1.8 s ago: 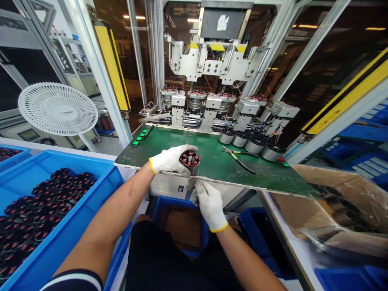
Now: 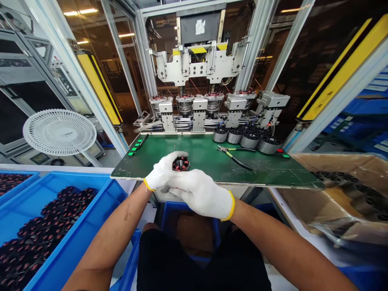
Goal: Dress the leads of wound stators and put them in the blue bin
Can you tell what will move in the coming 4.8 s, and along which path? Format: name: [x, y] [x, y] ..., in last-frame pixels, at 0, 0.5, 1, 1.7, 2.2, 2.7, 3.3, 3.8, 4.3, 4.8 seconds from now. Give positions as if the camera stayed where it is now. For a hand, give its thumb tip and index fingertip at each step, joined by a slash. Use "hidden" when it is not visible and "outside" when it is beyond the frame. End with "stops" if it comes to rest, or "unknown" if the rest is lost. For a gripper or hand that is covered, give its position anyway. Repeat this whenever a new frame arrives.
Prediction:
copper-wound stator: [181, 165] [181, 166] [181, 166] [180, 166] [179, 167] [185, 163] [183, 163] [184, 163] [186, 171] [186, 163]
left hand: [185, 172]/[186, 155] [186, 175]/[187, 158] [185, 174]/[187, 156] [184, 173]/[186, 157] [184, 168]/[189, 162] [184, 170]/[191, 166] [188, 183]/[192, 183] [182, 168]/[186, 168] [203, 152]/[202, 154] [187, 171]/[190, 166]
right hand: [175, 185]/[164, 187] [191, 153]/[185, 153] [193, 152]/[185, 152] [190, 152]/[184, 153] [190, 180]/[187, 184] [196, 164]/[192, 162] [197, 169]/[196, 165] [200, 168]/[197, 167] [197, 180]/[195, 180] [197, 183]/[194, 180]

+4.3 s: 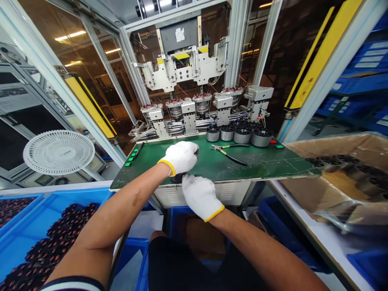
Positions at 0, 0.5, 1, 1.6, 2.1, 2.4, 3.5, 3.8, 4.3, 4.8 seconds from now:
copper-wound stator: [180, 175] [179, 167] [177, 166] [177, 173] [179, 172] [177, 169] stops
left hand: [194, 154]/[194, 156] [181, 175]/[183, 170] [181, 177]/[185, 170] [181, 173]/[184, 168] [184, 173]/[183, 163] [183, 180]/[179, 155] [185, 175]/[180, 156] [182, 177]/[181, 157] stops
right hand: [192, 182]/[190, 182] [192, 186]/[190, 183] [192, 162]/[187, 156] [195, 179]/[191, 174] [193, 176]/[194, 178] [198, 208]/[187, 191] [187, 171]/[192, 172] [182, 168]/[182, 180] [182, 169]/[189, 173] [186, 178]/[187, 177]

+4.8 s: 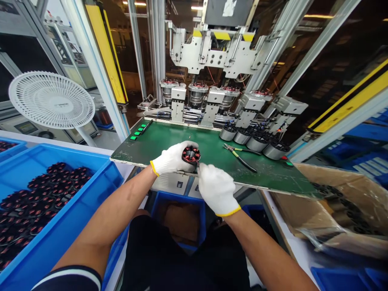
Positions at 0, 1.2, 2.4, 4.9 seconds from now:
copper-wound stator: [190, 157] [190, 157] hidden [172, 237]
green and black wire cutters: [239, 155] [239, 155] [239, 155] [234, 190]
left hand: [193, 167]/[198, 147] [196, 168]/[185, 145] unknown
right hand: [201, 169]/[199, 168] [217, 160]/[210, 149] [184, 208]/[176, 224] [247, 198]/[228, 185]

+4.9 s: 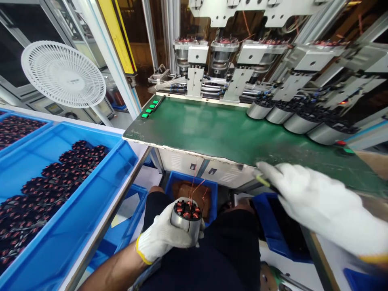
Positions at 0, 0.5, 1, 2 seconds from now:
copper-wound stator: [186, 221] [187, 226] [186, 228] [178, 234]
green and black wire cutters: [262, 179] [244, 206] [221, 241] [218, 223]
left hand: [196, 228]/[196, 217] [193, 257]/[193, 215] [188, 259]/[193, 217] [178, 259]/[181, 211]

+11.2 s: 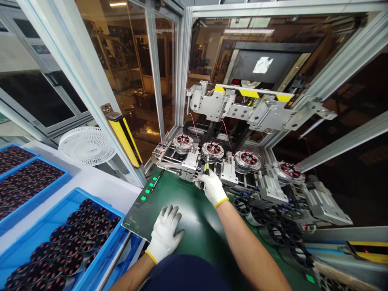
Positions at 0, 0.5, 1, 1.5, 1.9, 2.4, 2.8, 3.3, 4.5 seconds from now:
green and black wire cutters: [206, 168] [206, 169] [206, 167] [214, 184] [247, 185] [246, 181] [246, 181] hidden [291, 196]
right hand: [199, 176]/[202, 172] [199, 176]/[203, 174] [198, 175]/[202, 171] [206, 201]/[204, 184] [240, 196]/[243, 187] [239, 190]/[241, 184] [238, 190]/[240, 185] unknown

